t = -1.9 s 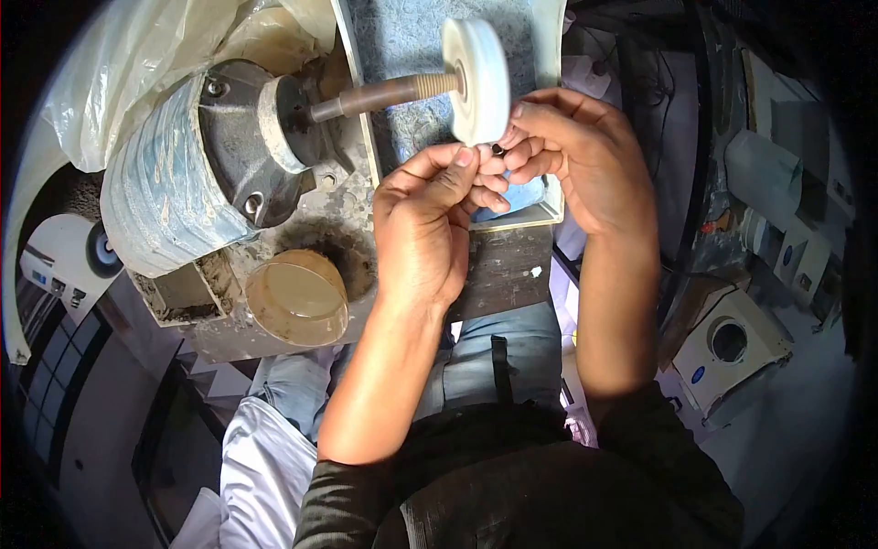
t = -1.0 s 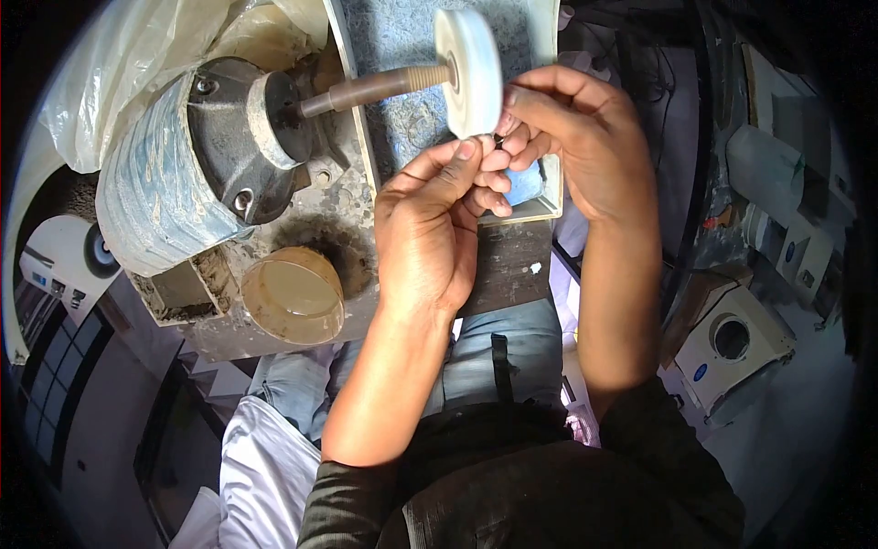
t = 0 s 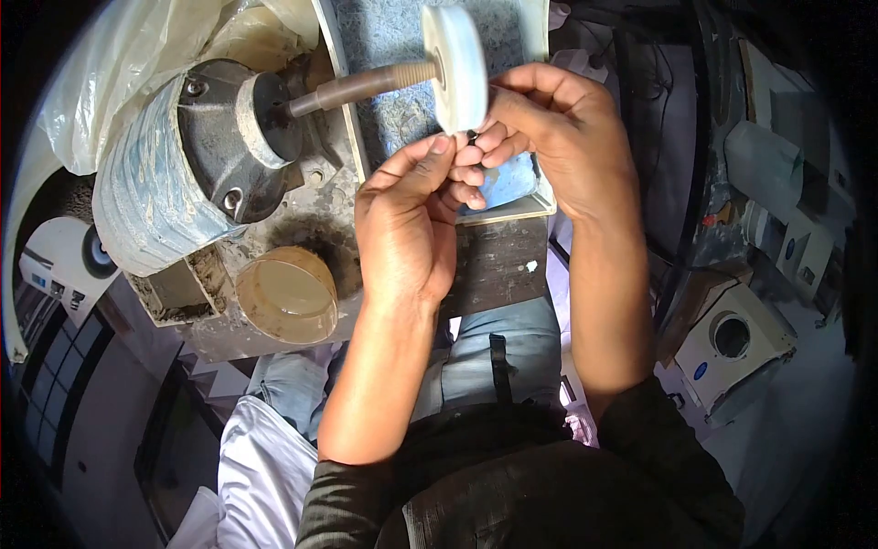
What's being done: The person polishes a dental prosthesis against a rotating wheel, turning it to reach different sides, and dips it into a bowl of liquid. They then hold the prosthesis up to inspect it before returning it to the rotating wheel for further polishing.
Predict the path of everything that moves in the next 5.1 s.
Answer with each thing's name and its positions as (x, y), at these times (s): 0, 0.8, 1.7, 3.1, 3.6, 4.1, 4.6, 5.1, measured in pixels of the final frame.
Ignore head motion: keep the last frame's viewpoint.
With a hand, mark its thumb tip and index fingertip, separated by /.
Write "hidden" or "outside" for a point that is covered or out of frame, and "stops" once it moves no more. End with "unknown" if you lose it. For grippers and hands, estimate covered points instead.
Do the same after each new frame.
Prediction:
pink dental prosthesis: hidden hidden hidden (472, 135) (483, 142) (489, 142) stops
left hand: (436, 144)/(458, 137) (440, 137)/(458, 131) (452, 137)/(461, 126) (453, 145)/(459, 134) (453, 137)/(466, 133) stops
right hand: (492, 95)/(487, 98) (489, 92)/(482, 92) (494, 94)/(488, 92) (506, 119)/(505, 106) (513, 136)/(514, 127) (530, 133)/(514, 132) (527, 152)/(518, 141) (522, 150)/(520, 141)

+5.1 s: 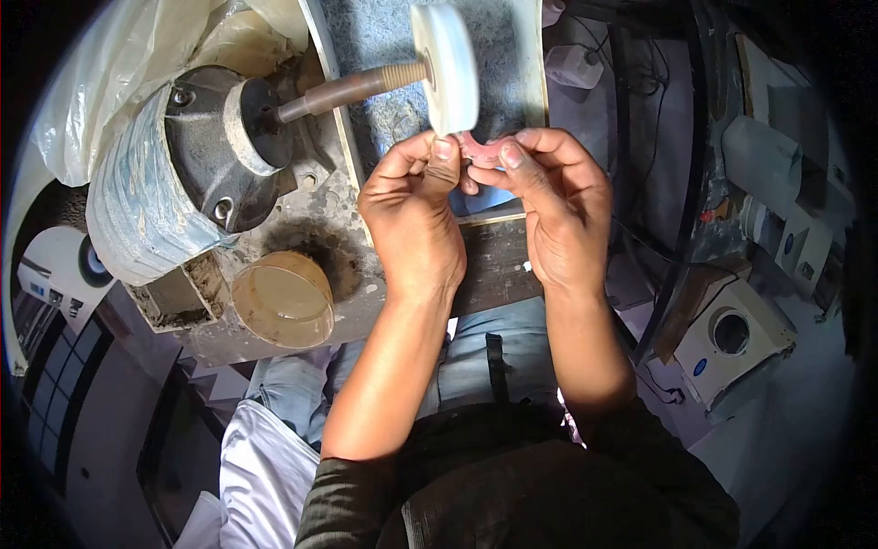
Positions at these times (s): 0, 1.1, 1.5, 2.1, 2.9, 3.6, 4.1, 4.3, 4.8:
pink dental prosthesis: (480, 150) (468, 134) (468, 134) (474, 137) (479, 140) (459, 137) (473, 145) (476, 151) (479, 152)
left hand: (449, 139)/(458, 134) (449, 148)/(444, 136) (452, 149)/(447, 138) (454, 144)/(453, 136) (456, 142)/(460, 140) (429, 131)/(438, 125) (448, 136)/(454, 130) (454, 137)/(460, 133) (452, 138)/(459, 137)
right hand: (515, 151)/(513, 141) (494, 114)/(492, 105) (502, 115)/(496, 100) (508, 125)/(504, 112) (516, 120)/(511, 112) (490, 97)/(482, 89) (506, 147)/(513, 129) (514, 155)/(518, 143) (517, 159)/(523, 143)

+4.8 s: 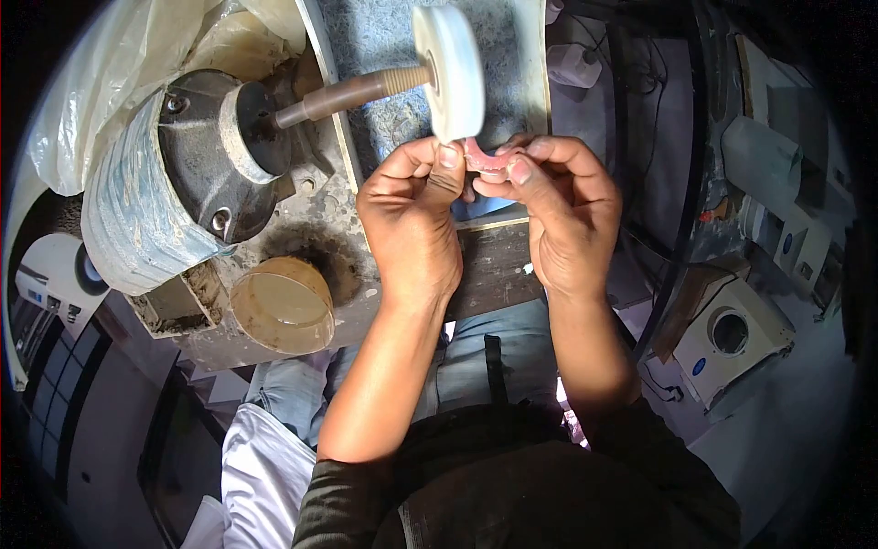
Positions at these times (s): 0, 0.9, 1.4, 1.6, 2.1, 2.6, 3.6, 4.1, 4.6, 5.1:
pink dental prosthesis: (481, 159) (458, 143) (456, 143) (455, 143) (453, 141) (390, 312) hidden hidden hidden hidden
left hand: (454, 145)/(461, 143) (431, 141)/(428, 133) (426, 145)/(421, 137) (423, 137)/(425, 133) (407, 132)/(421, 133) (332, 336)/(326, 329) unknown
right hand: (520, 167)/(526, 151) (484, 134)/(488, 122) (491, 136)/(493, 122) (491, 123)/(490, 112) (495, 121)/(486, 122) (506, 280)/(498, 261) unknown

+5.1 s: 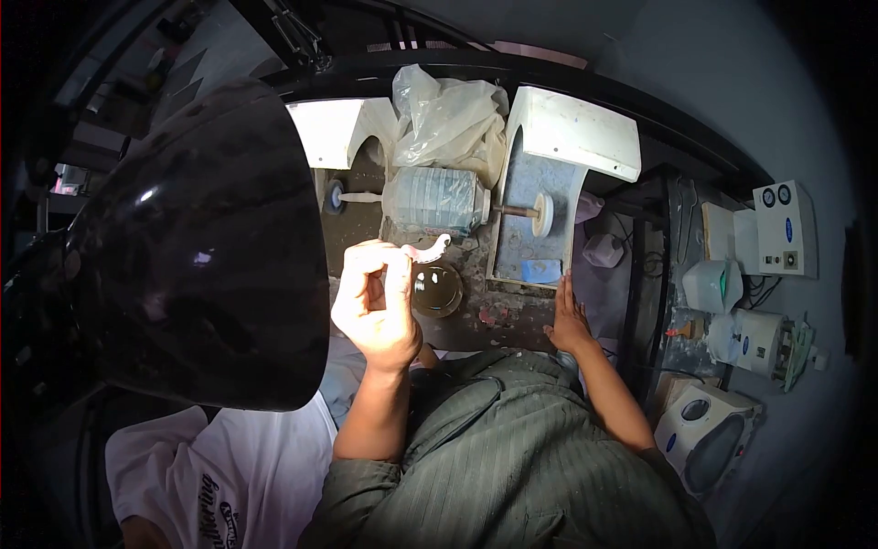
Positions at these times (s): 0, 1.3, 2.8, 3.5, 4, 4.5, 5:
pink dental prosthesis: (429, 251) (427, 254) (534, 251) (539, 243) (538, 241) (543, 243) (495, 267)
left hand: (403, 259)/(400, 256) (404, 258)/(408, 246) (531, 250)/(534, 255) (532, 237)/(533, 237) (529, 234)/(531, 231) (534, 241)/(536, 238) (484, 261)/(483, 263)
right hand: (549, 327)/(566, 277) (547, 327)/(565, 277) (543, 242)/(540, 240) (545, 245)/(548, 244) (546, 238)/(546, 235) (553, 239)/(552, 236) (539, 268)/(536, 266)

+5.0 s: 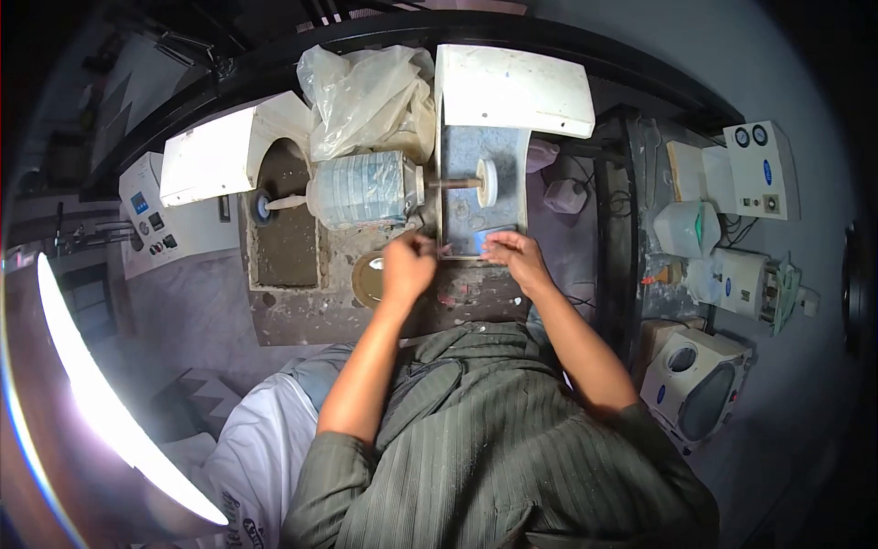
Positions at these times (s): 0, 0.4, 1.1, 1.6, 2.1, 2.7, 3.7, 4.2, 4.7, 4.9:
pink dental prosthesis: (442, 250) (461, 241) (491, 227) (490, 212) (493, 210) (494, 212) (491, 212) (494, 211) (481, 211) (481, 209)
left hand: (428, 246)/(428, 248) (374, 274)/(373, 275) (481, 222)/(485, 225) (477, 209)/(480, 205) (485, 208)/(482, 201) (486, 210)/(484, 205) (488, 211)/(489, 209) (482, 209)/(485, 207) (475, 205)/(478, 207) (474, 204)/(476, 207)
right hand: (491, 242)/(488, 238) (480, 258)/(476, 251) (498, 219)/(494, 216) (499, 198)/(494, 204) (509, 203)/(508, 209) (506, 202)/(501, 202) (509, 211)/(503, 205) (500, 195)/(495, 194) (497, 202)/(496, 202) (496, 203)/(494, 203)

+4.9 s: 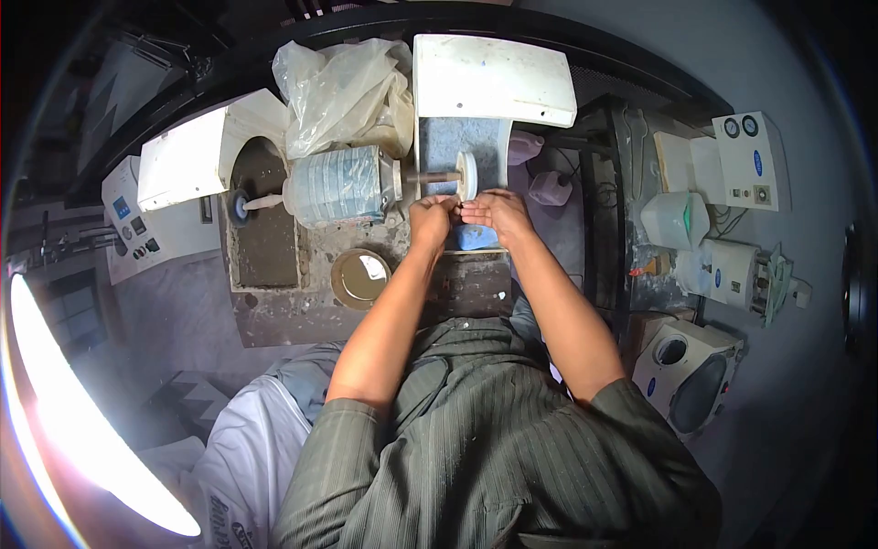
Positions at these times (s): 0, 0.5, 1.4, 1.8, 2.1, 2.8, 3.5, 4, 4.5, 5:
pink dental prosthesis: (461, 203) (441, 220) hidden hidden hidden hidden hidden hidden (462, 221) (468, 206)
blue polishing compound block: (477, 236) (477, 236) (473, 242) (473, 240) (477, 229) (477, 215) (475, 227) (472, 239) stops
left hand: (454, 198)/(456, 201) (435, 217)/(438, 219) (425, 320)/(425, 318) (420, 310)/(418, 310) (442, 286)/(434, 284) (459, 216)/(461, 208) (451, 258)/(453, 250) (445, 289)/(446, 287) (457, 217)/(458, 213) (460, 202)/(460, 200)
right hand: (476, 196)/(474, 197) (493, 231)/(482, 214) (490, 247)/(473, 220) (486, 244)/(467, 218) (484, 235)/(481, 213) (464, 220)/(488, 209) (476, 241)/(481, 217) (482, 236)/(476, 219) (466, 221)/(463, 218) (474, 200)/(468, 206)

